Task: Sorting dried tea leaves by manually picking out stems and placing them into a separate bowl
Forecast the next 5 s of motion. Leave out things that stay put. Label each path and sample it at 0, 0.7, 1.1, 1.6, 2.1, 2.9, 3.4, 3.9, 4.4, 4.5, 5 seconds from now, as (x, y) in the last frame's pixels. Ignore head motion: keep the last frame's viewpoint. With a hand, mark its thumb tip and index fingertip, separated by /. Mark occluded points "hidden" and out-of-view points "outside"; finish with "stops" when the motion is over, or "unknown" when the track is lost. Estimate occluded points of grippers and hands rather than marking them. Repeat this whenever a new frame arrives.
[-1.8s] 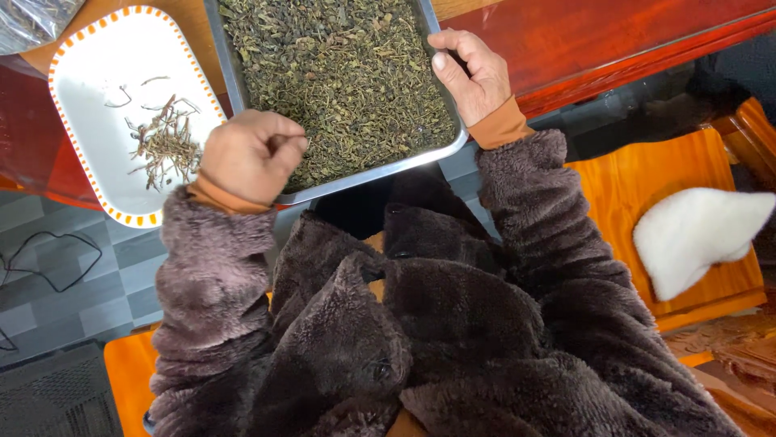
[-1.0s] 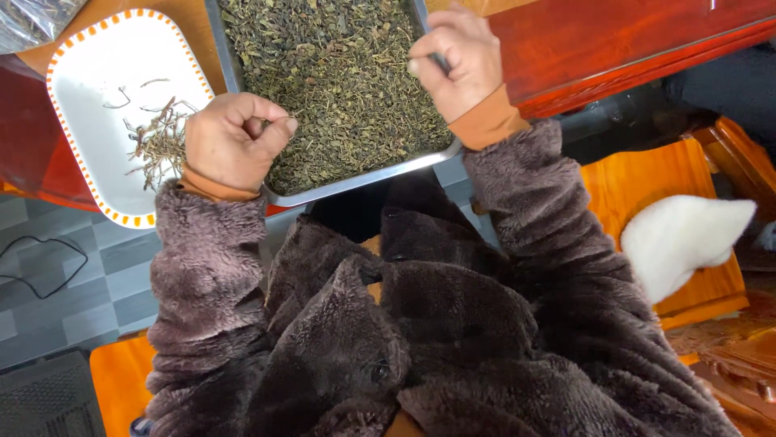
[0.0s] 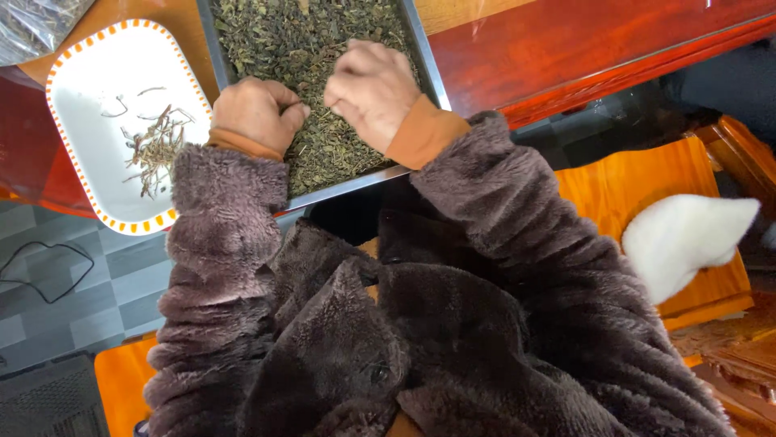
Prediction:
thin pale tea stem: hidden (341, 103) (324, 111) (320, 113) (196, 104) hidden hidden hidden hidden hidden hidden
left hand: (305, 106)/(298, 110) (275, 104)/(290, 111) (306, 111)/(317, 108) (312, 110)/(315, 107) (172, 92)/(182, 95) (284, 114)/(285, 129) (315, 128)/(310, 125) (362, 156)/(356, 130) (330, 136)/(326, 120) (330, 134)/(327, 121) (312, 113)/(311, 112)
right hand: (331, 108)/(327, 105) (343, 100)/(349, 108) (338, 106)/(345, 121) (328, 118)/(333, 124) (320, 141)/(317, 133) (338, 117)/(342, 113) (380, 92)/(373, 105) (382, 159)/(389, 121) (375, 91)/(383, 100) (375, 82)/(378, 95) (396, 134)/(404, 123)

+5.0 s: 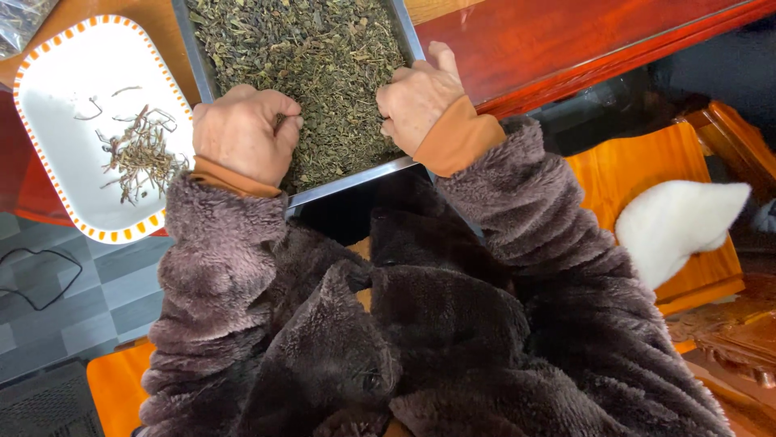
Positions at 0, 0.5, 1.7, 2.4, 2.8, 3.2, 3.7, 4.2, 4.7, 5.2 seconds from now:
small bunch of tea stems: hidden hidden hidden hidden hidden (348, 95) (304, 125) (263, 153) stops
left hand: (297, 113)/(296, 112) (307, 151)/(318, 151) (305, 137)/(298, 146) (308, 149)/(301, 139) (308, 148)/(302, 137) (291, 135)/(293, 104) (256, 124)/(289, 98) (222, 133)/(243, 104) stops
right hand: (385, 131)/(393, 119) (393, 83)/(386, 96) (388, 77)/(367, 84) (358, 98)/(372, 112) (358, 75)/(374, 94) (348, 85)/(349, 100) (275, 175)/(282, 172) (372, 103)/(371, 123) (361, 151)/(368, 147) (385, 94)/(377, 115)

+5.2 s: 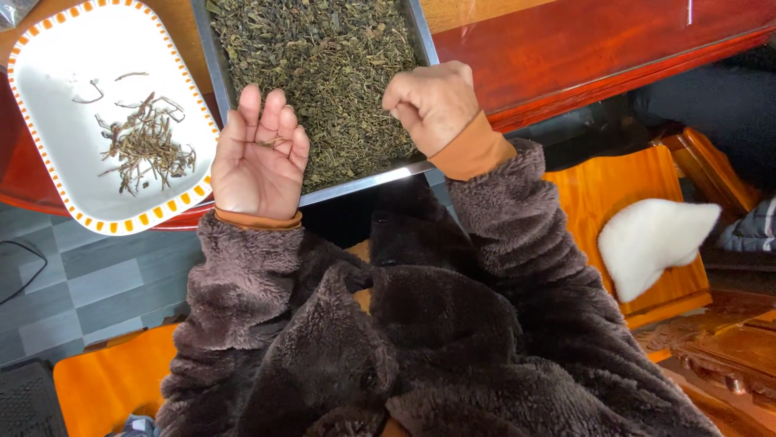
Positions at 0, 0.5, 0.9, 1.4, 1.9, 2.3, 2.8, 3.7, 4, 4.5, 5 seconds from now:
tea stem with leaf: hidden hidden (388, 99) (359, 118) (354, 122) hidden hidden hidden hidden hidden hidden
thin brown tea stem: hidden hidden hidden hidden hidden hidden hidden hidden hidden (356, 116) (319, 120)
left hand: (234, 118)/(255, 94) (238, 118)/(256, 93) (251, 115)/(261, 94) (360, 141)/(354, 112) (348, 127)/(348, 127) (221, 91)/(214, 97) (134, 119)/(98, 80) (387, 148)/(384, 132) (378, 145)/(380, 149) (352, 113)/(349, 118) (316, 124)/(314, 129)
right hand: (399, 93)/(392, 113) (388, 122)/(392, 130) (391, 96)/(391, 105) (354, 124)/(361, 98) (357, 102)/(358, 101) (390, 106)/(394, 111) (395, 116)/(397, 124) (424, 80)/(421, 72) (420, 86)/(408, 71) (419, 79)/(410, 90) (376, 103)/(382, 102)

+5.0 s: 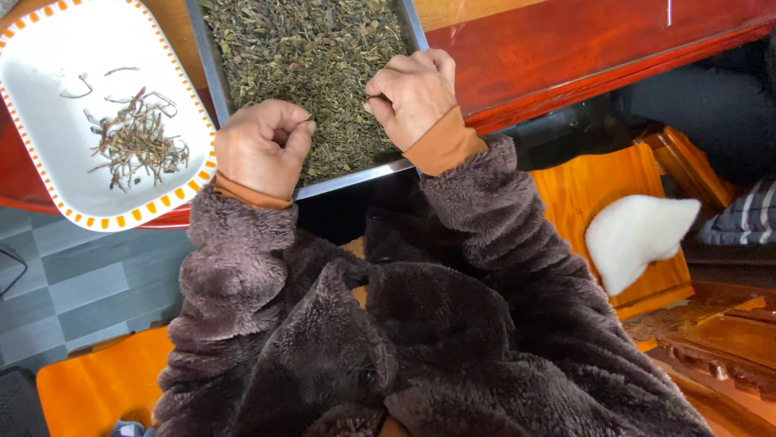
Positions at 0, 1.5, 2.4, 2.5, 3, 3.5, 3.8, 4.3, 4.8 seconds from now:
left hand: (309, 122)/(307, 127) (155, 130)/(146, 128) (327, 141)/(342, 135) (324, 133)/(342, 133) (337, 126)/(335, 116) (330, 117)/(322, 130) (264, 117)/(266, 111) (326, 164)/(318, 154) (304, 127)/(308, 142)
right hand: (368, 102)/(374, 101) (355, 51)/(358, 53) (384, 93)/(384, 96) (371, 103)/(374, 103) (394, 60)/(392, 77) (399, 65)/(401, 76) (378, 87)/(378, 94) (381, 91)/(360, 95) (364, 97)/(359, 95)

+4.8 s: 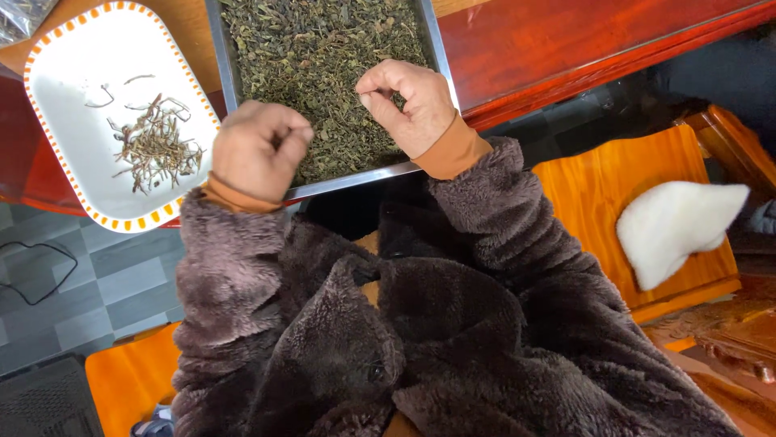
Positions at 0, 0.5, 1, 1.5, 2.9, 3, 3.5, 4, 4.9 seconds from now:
left hand: (307, 126)/(311, 140) (292, 125)/(289, 130) (289, 122)/(295, 113) (287, 115)/(287, 95) (159, 180)/(161, 182) (162, 183)/(162, 184) (100, 221)/(56, 200) (106, 215)/(82, 190) (287, 149)/(285, 141)
right hand: (365, 92)/(359, 90) (347, 121)/(349, 125) (352, 113)/(355, 127) (353, 100)/(358, 109) (338, 152)/(327, 150) (347, 150)/(340, 146) (253, 116)/(248, 124) (181, 125)/(186, 136) (338, 120)/(330, 126)

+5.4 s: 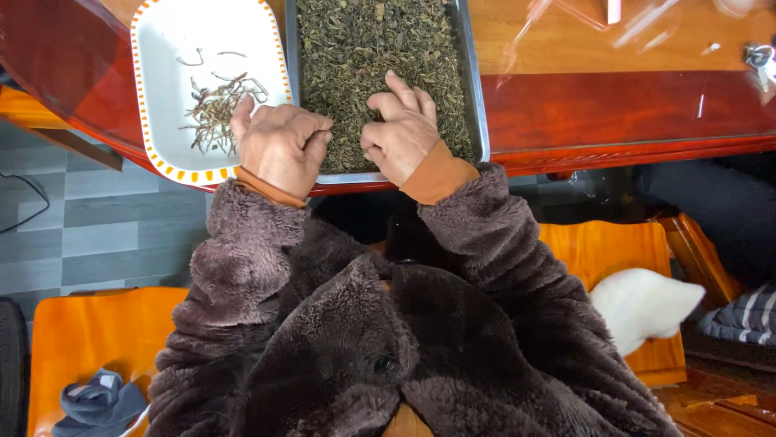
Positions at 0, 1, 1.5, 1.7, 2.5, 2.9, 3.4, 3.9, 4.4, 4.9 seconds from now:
left hand: (328, 131)/(329, 125) (388, 170)/(380, 169) (389, 171)/(381, 170) (391, 162)/(385, 157) (419, 124)/(420, 119) (421, 118)/(411, 128) (372, 97)/(360, 117) (352, 96)/(336, 108) (353, 97)/(347, 109) (346, 93)/(346, 92)
right hand: (368, 152)/(373, 154) (434, 134)/(437, 134) (435, 123)/(435, 128) (426, 133)/(424, 135) (430, 118)/(432, 114) (429, 113)/(436, 108) (427, 131)/(427, 135) (415, 120)/(423, 122) (434, 124)/(437, 123) (425, 126)/(422, 127)

